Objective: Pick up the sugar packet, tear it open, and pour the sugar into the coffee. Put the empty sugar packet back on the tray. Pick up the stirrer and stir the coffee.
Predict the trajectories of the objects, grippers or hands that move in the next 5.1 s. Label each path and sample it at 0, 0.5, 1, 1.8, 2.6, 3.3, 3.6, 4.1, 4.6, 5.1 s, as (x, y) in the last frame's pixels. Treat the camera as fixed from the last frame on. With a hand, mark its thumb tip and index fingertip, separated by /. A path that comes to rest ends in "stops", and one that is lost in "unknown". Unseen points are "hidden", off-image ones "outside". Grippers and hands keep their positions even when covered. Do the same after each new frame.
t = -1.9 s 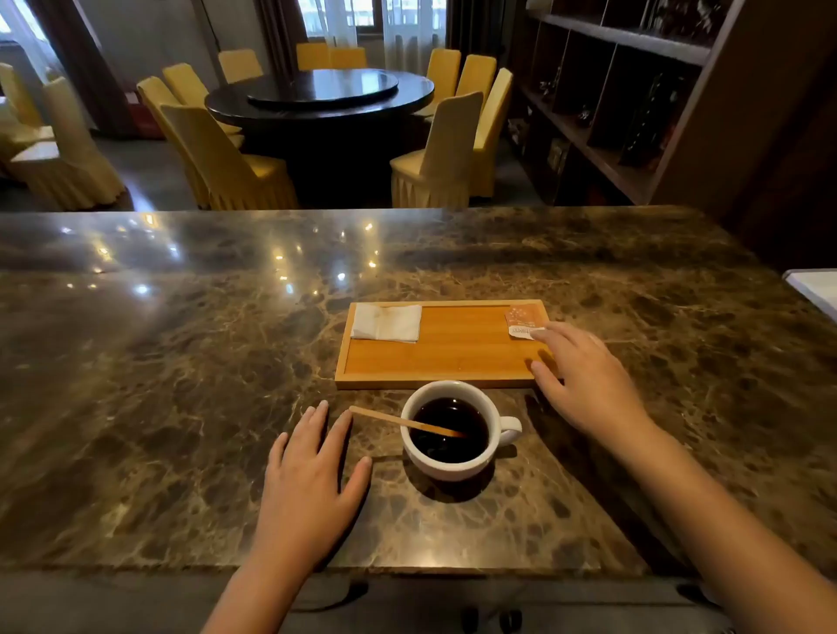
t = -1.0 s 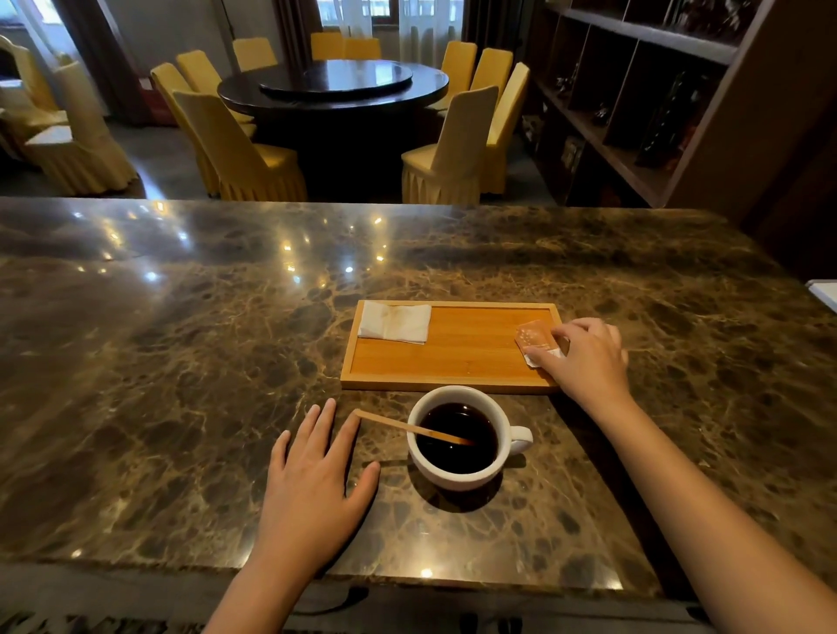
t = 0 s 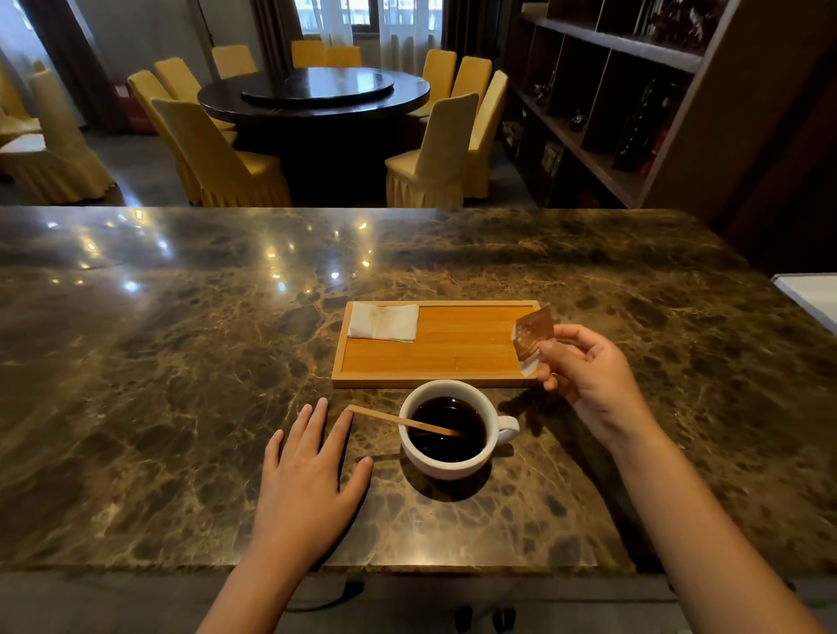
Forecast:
brown and white sugar packet: (534, 337) (465, 375) (462, 387) (511, 350) (518, 328) stops
wooden stirrer: (404, 421) (404, 421) (404, 421) (404, 421) (404, 421) (404, 421) (404, 421) (357, 411) (489, 374) (476, 421)
right hand: (539, 343)/(540, 331) (486, 363)/(478, 359) (483, 367)/(468, 358) (529, 348)/(526, 345) (532, 323)/(542, 317) (509, 338)/(504, 318) (461, 344)/(454, 326) (368, 415)/(368, 411) (497, 357)/(495, 352) (494, 420)/(488, 408)

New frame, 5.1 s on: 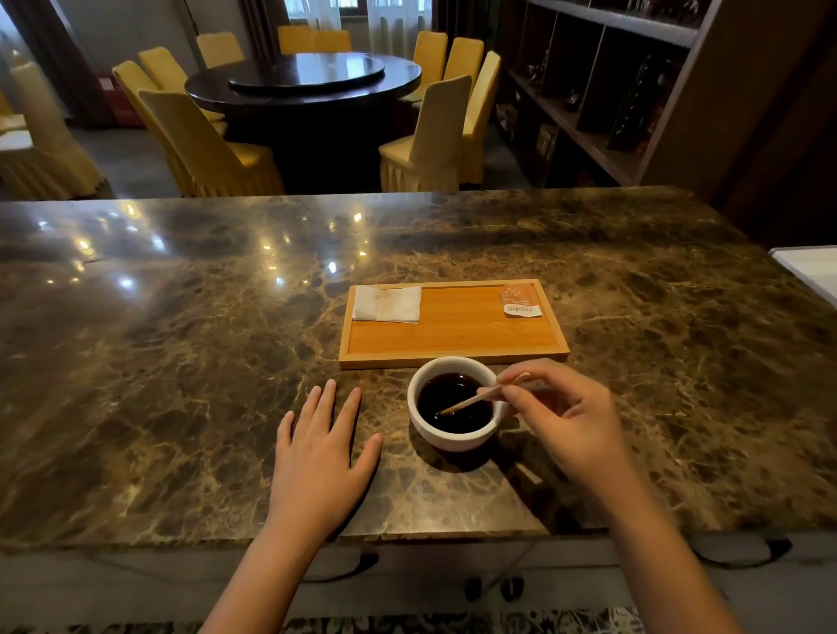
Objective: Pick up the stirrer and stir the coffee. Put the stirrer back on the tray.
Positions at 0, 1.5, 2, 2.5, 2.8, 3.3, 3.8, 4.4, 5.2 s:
wooden stirrer: (483, 395) (517, 395) (490, 381) (492, 404) (477, 380) (517, 395) (554, 354) (426, 277) (386, 320)
right hand: (502, 391)/(495, 379) (528, 383)/(516, 385) (503, 377)/(492, 375) (503, 394)/(491, 392) (494, 384)/(480, 373) (536, 376)/(525, 369) (595, 334)/(585, 303) (442, 276)/(431, 265) (393, 348)/(386, 341)

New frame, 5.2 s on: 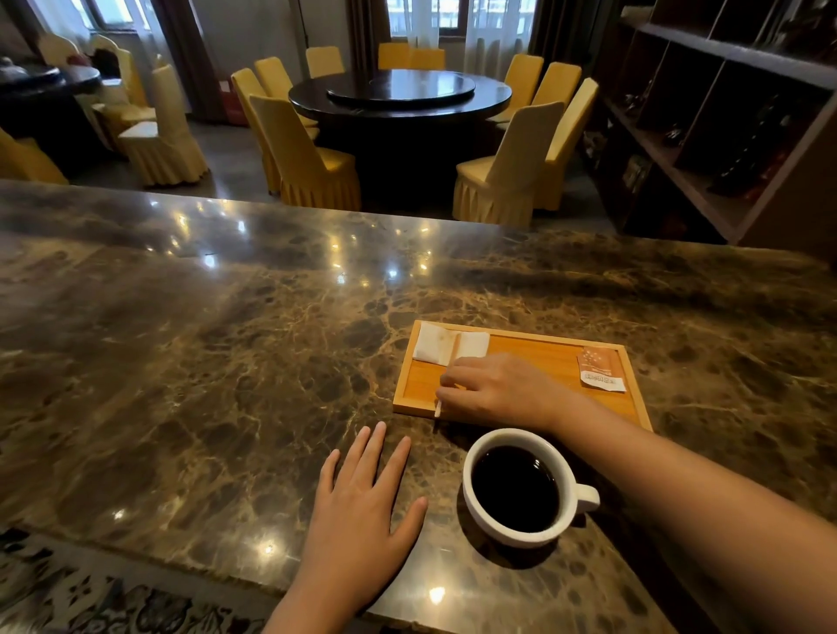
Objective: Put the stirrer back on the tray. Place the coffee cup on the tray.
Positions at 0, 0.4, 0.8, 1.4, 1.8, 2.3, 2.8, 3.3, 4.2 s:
white coffee cup: (519, 488) (519, 488) (519, 488) (517, 488) (529, 480) (557, 359) (544, 352) stops
right hand: (452, 401)/(445, 391) (468, 405)/(459, 386) (582, 435)/(564, 428) (571, 481)/(567, 512) (584, 459)/(582, 493) (612, 356)/(597, 375) (594, 346)/(578, 366) (590, 343)/(573, 361) (574, 450)/(584, 436)

